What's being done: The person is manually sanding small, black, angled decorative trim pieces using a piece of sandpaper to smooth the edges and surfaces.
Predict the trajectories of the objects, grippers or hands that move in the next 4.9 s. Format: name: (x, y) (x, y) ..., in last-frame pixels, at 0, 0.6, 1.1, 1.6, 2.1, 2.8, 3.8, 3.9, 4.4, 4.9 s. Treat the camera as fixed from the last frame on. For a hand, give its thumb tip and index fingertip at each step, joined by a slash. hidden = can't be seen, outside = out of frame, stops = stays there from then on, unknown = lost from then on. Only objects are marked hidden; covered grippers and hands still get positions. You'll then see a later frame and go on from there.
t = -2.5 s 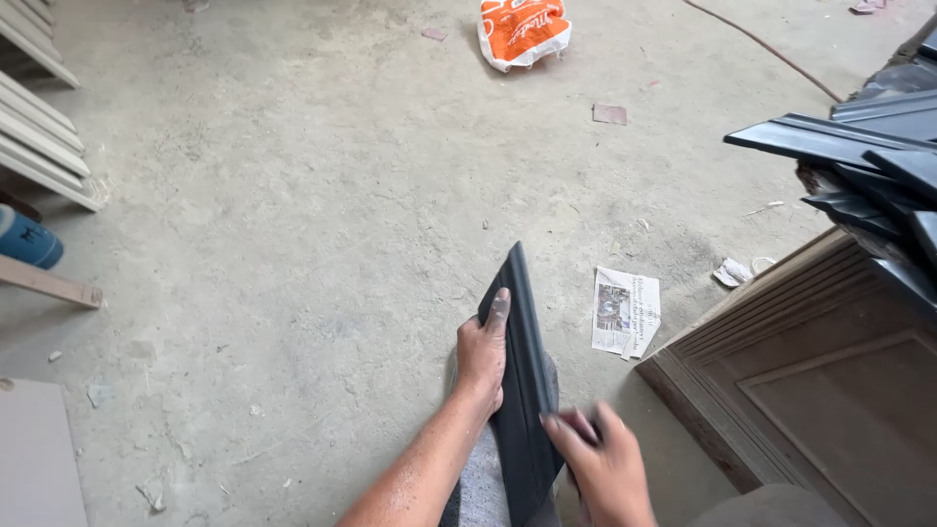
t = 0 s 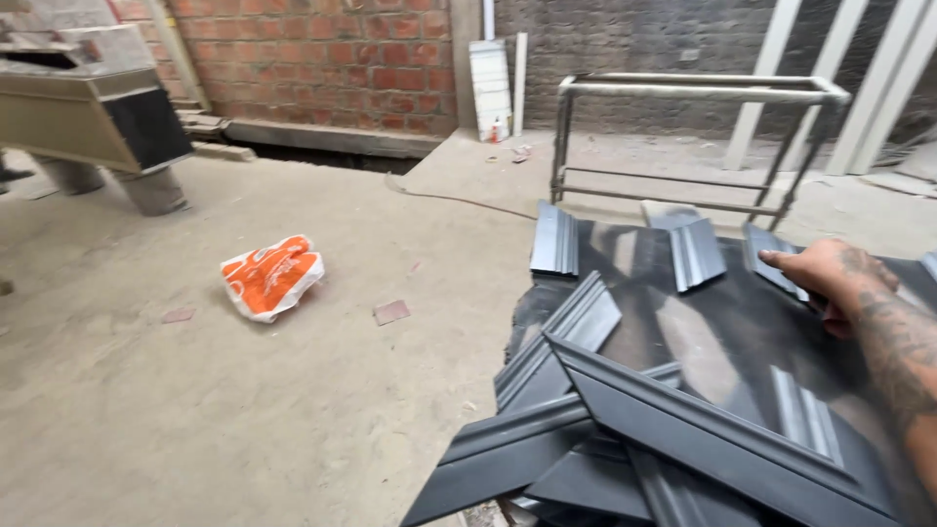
short black angled trim piece: (776, 263) (776, 256) outside outside outside outside outside outside outside outside
folded reddish sandpaper: (834, 319) (843, 303) outside outside outside outside outside outside outside outside
right hand: (758, 252)/(805, 302) (773, 243)/(805, 262) outside outside unknown

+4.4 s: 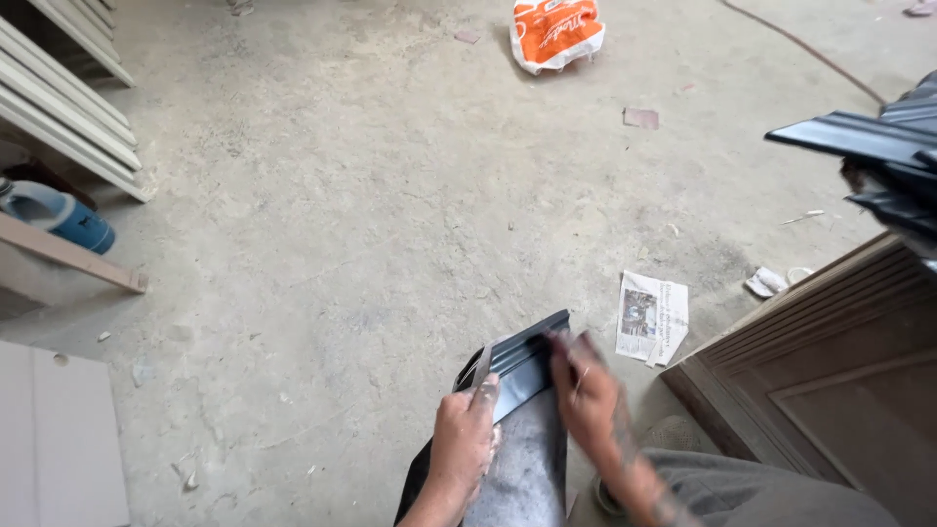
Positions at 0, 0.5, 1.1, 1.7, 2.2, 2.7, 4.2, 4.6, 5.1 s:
short black angled trim piece: (521, 365) (532, 356) (522, 361) (528, 363) (538, 368) (550, 381) (530, 362) (529, 367) (528, 375)
folded reddish sandpaper: (572, 348) (522, 401) (570, 353) (551, 365) (577, 394) (549, 401) (503, 421) (544, 387) (550, 379)
left hand: (495, 374)/(484, 423) (497, 372)/(497, 419) (496, 374)/(484, 422) (503, 376)/(489, 423) (533, 349)/(538, 406) (541, 368)/(550, 410) (521, 362)/(525, 379) (522, 364)/(526, 378) (522, 364)/(527, 386)
right hand: (550, 372)/(543, 346) (524, 428)/(514, 398) (555, 376)/(545, 359) (551, 392)/(540, 368) (561, 401)/(553, 379) (549, 423)/(537, 396) (522, 455)/(499, 419) (542, 426)/(525, 391) (551, 410)/(537, 373)

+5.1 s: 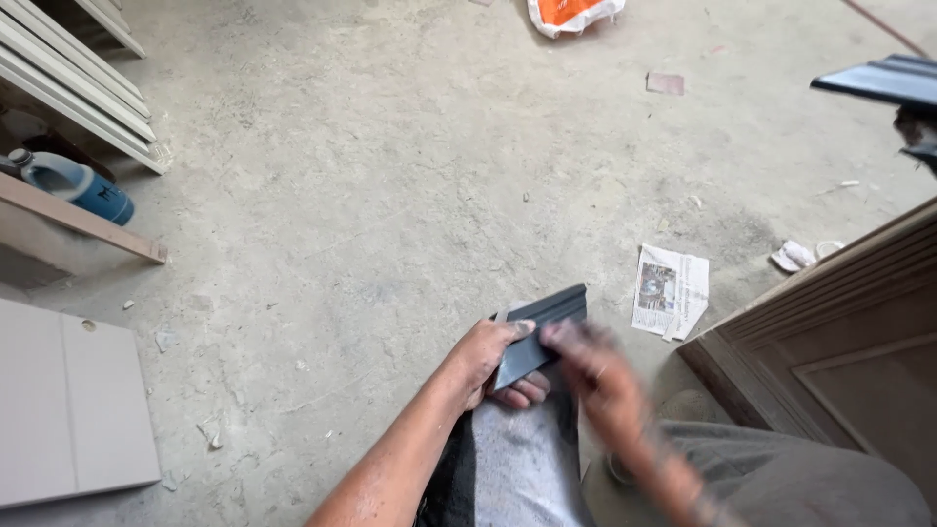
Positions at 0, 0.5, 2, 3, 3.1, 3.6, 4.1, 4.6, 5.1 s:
folded reddish sandpaper: (562, 337) (585, 413) (568, 341) (593, 335) (550, 353) (518, 369) (516, 367) (551, 347) (599, 322)
left hand: (534, 322)/(539, 345) (504, 372)/(499, 364) (516, 369)/(513, 391) (513, 365)/(489, 394) (519, 365)/(486, 394) (513, 369)/(486, 398) (511, 367)/(490, 396) stops
right hand: (563, 367)/(549, 331) (574, 414)/(599, 409) (566, 339)/(553, 327) (597, 335)/(572, 319) (548, 345)/(532, 327) (538, 357)/(510, 330) (538, 354)/(516, 325) (564, 337)/(555, 315) (604, 328)/(602, 296)

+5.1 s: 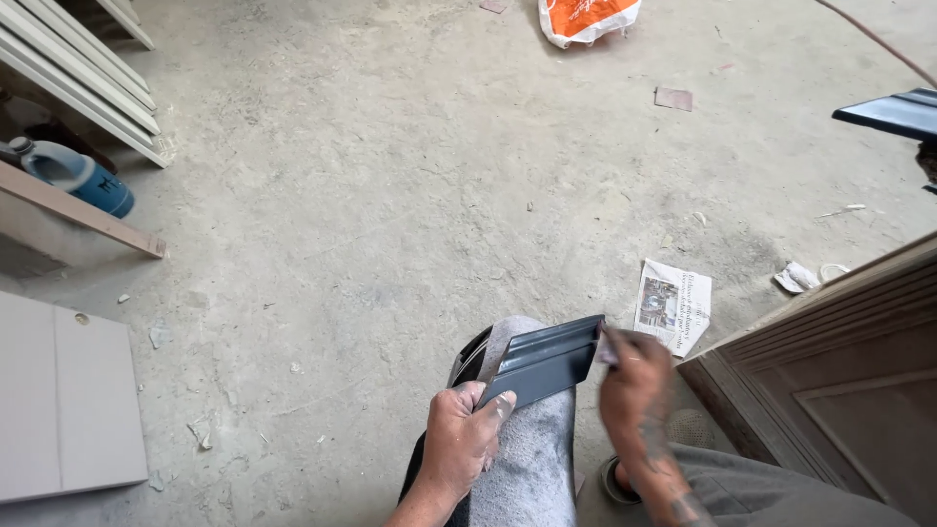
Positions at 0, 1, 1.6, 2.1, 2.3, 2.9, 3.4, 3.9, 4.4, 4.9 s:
short black angled trim piece: (543, 362) (547, 359) (543, 357) (553, 359) (542, 367) (535, 364) (538, 364) (534, 369) (537, 373) (528, 375)
folded reddish sandpaper: (606, 348) (521, 403) (532, 398) (508, 405) (584, 370) (558, 384) (620, 341) (545, 381) (547, 386) (549, 370)
left hand: (511, 392)/(490, 424) (515, 396)/(479, 422) (521, 398)/(473, 420) (517, 396)/(488, 424) (516, 397)/(497, 429) (504, 392)/(477, 423) (502, 393)/(480, 426) (517, 407)/(466, 433) (520, 412)/(469, 436) (513, 411)/(466, 435)
right hand: (611, 356)/(610, 323) (525, 386)/(511, 357) (535, 384)/(516, 362) (516, 389)/(493, 366) (579, 362)/(566, 342) (566, 362)/(548, 343) (614, 335)/(594, 320) (530, 369)/(520, 353) (531, 372)/(518, 361) (536, 365)/(522, 349)

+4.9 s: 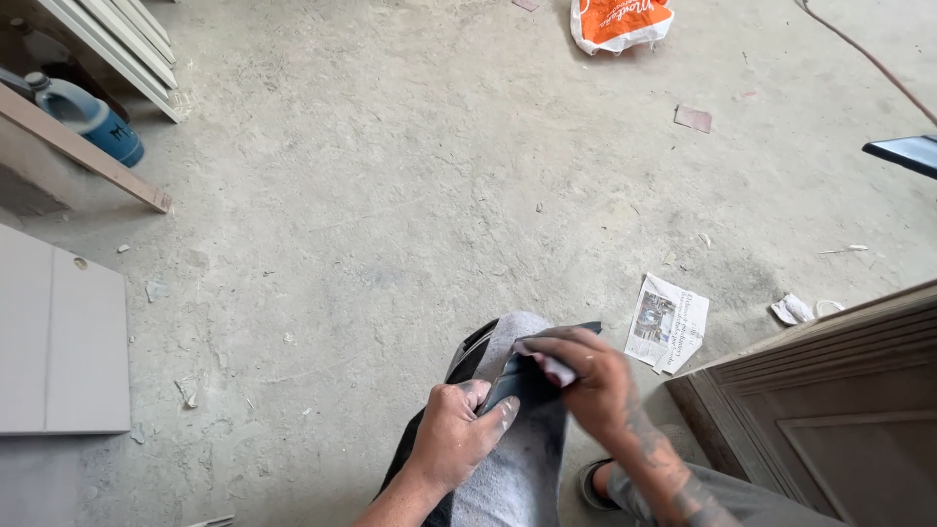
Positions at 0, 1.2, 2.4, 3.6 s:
folded reddish sandpaper: (553, 367) (566, 380) (582, 375) (590, 367)
left hand: (513, 402)/(465, 420) (515, 394)/(480, 417) (517, 416)/(472, 438) (515, 400)/(469, 421)
right hand: (541, 361)/(529, 343) (568, 377)/(546, 338) (564, 384)/(561, 342) (582, 376)/(592, 343)

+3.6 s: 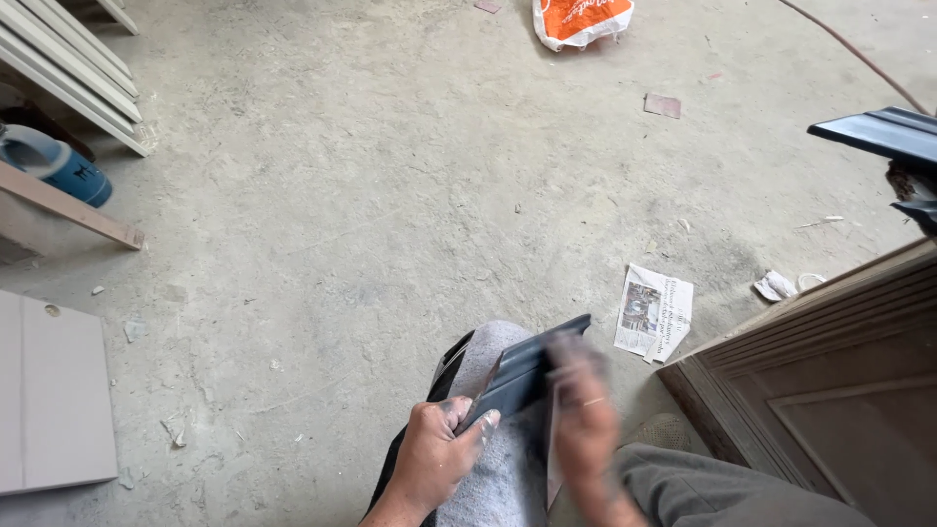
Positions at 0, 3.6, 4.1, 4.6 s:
short black angled trim piece: hidden outside (572, 484) (516, 429)
folded reddish sandpaper: (567, 372) hidden outside outside
right hand: (560, 381)/(566, 348) outside (655, 435)/(631, 401) outside

